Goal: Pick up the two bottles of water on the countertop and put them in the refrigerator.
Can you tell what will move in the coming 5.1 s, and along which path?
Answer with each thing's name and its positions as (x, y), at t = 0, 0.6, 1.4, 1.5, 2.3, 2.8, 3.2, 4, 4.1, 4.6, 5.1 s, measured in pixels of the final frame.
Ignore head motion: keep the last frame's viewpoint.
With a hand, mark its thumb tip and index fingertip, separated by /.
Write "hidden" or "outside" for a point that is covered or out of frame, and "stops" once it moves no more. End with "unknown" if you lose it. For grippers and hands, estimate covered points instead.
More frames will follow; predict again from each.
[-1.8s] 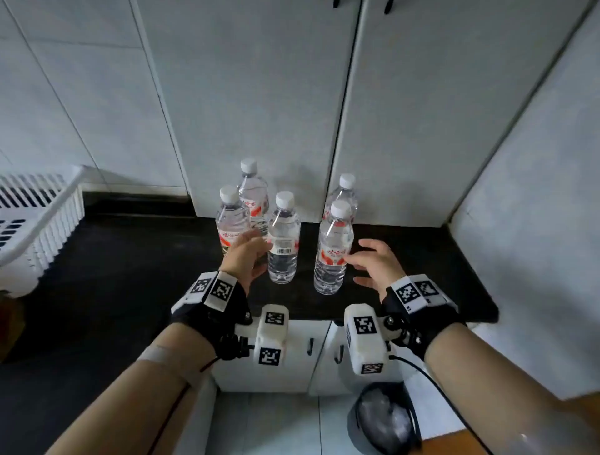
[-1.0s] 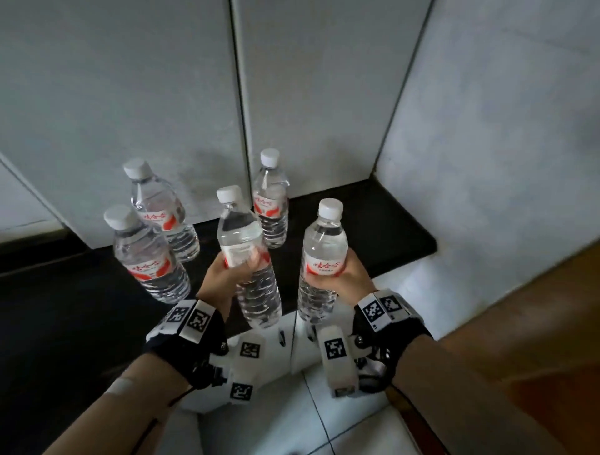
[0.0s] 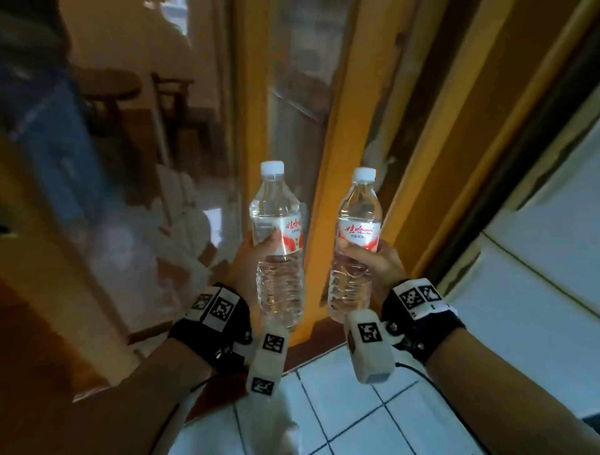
clear water bottle with red label: (277, 244) (464, 168) (487, 149) (484, 150) (436, 148) (443, 153) (452, 156) outside outside outside outside
clear water bottle with red label: (355, 244) (540, 174) (542, 167) (548, 164) (480, 181) (514, 209) (538, 216) outside outside outside outside
white refrigerator door: (558, 220) (558, 220) outside outside outside outside outside outside outside outside hidden
left hand: (295, 230)/(294, 242) (477, 156)/(468, 169) (499, 137)/(493, 151) (496, 137)/(492, 150) (441, 140)/(453, 158) (448, 142)/(461, 161) (453, 150)/(471, 166) outside outside outside outside
right hand: (334, 246)/(338, 243) (517, 169)/(527, 172) (524, 165)/(554, 161) (527, 163)/(549, 160) (455, 176)/(491, 177) (493, 194)/(544, 216) (519, 204)/(562, 215) outside outside outside outside

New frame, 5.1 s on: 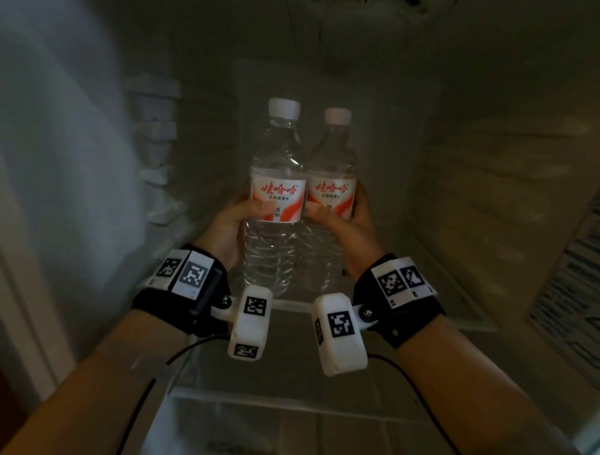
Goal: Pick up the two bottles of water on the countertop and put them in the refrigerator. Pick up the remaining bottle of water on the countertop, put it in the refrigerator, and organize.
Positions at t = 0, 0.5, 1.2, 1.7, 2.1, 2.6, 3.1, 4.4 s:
clear water bottle with red label: (277, 199) (263, 198) (228, 188) (233, 186) stops
clear water bottle with red label: (330, 199) (323, 201) (276, 190) stops
left hand: (281, 213)/(290, 193) (284, 243)/(258, 189) (244, 224)/(230, 197) (222, 229)/(203, 193) outside unknown
right hand: (305, 208)/(329, 174) (305, 239)/(316, 200) (255, 219)/(285, 185) (279, 202)/(319, 162) outside unknown

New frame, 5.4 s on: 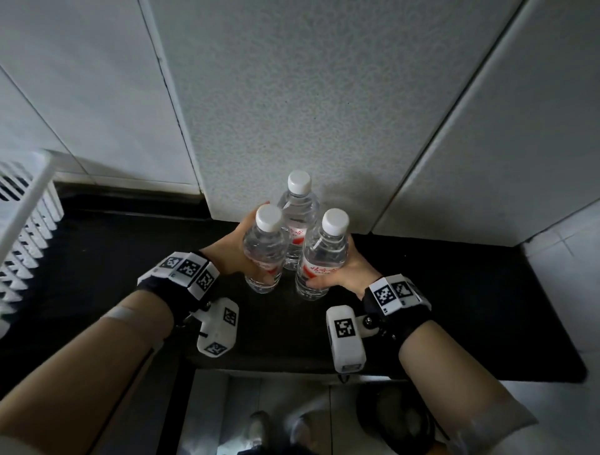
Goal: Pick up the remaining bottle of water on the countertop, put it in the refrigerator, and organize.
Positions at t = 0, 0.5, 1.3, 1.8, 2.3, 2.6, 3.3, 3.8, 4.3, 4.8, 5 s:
clear water bottle with red label: (265, 251) (283, 251) hidden hidden hidden hidden hidden hidden hidden hidden hidden
clear water bottle with red label: (297, 220) (319, 215) hidden hidden hidden hidden hidden hidden hidden hidden hidden
left hand: (273, 284)/(276, 212) (294, 282)/(303, 238) unknown
right hand: (307, 284)/(320, 231) (307, 290)/(319, 250) unknown

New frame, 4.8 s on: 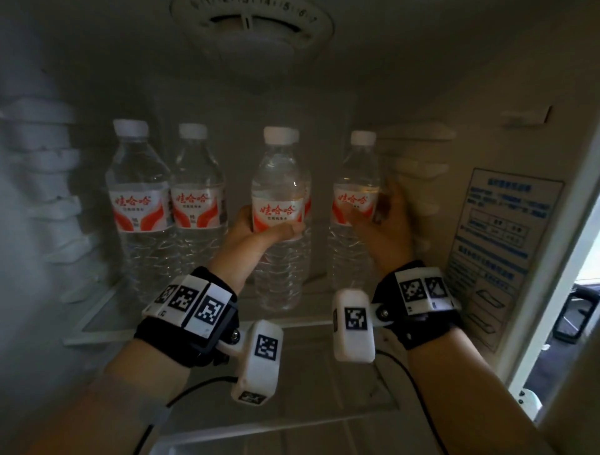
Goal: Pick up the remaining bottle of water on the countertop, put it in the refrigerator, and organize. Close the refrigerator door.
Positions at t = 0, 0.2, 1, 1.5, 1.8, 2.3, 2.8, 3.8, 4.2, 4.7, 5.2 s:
clear water bottle with red label: (279, 217) (278, 215) (274, 219) (263, 214) (264, 220) (254, 207) stops
left hand: (309, 226)/(288, 200) (304, 228)/(292, 203) (299, 223)/(299, 211) (290, 216)/(269, 189) (297, 169)/(255, 111) (270, 142)/(272, 114) (268, 137)/(266, 124) (271, 222)/(249, 148) (293, 290)/(302, 266) unknown
right hand: (344, 205)/(373, 173) (325, 216)/(339, 182) (298, 266)/(294, 229) (316, 249)/(311, 223) (315, 186)/(312, 156) (289, 159)/(298, 114) (296, 135)/(298, 123) (321, 239)/(349, 190) (344, 292)/(350, 249) unknown

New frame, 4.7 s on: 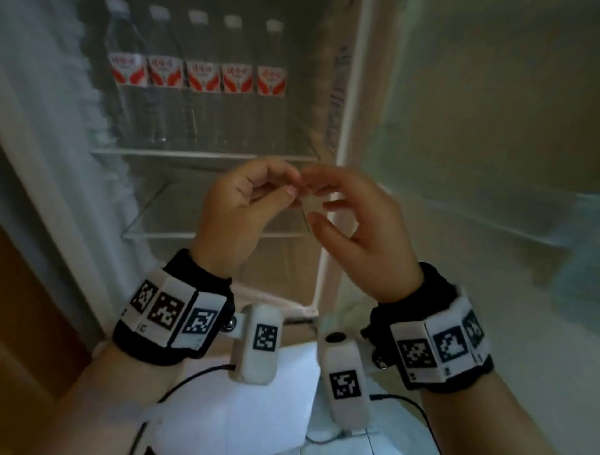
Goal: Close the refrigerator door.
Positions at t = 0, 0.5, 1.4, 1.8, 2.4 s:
white refrigerator door: (487, 188) (487, 188) hidden (67, 355) (181, 153)
left hand: (295, 189)/(305, 182) outside unknown
right hand: (314, 215)/(301, 179) outside unknown

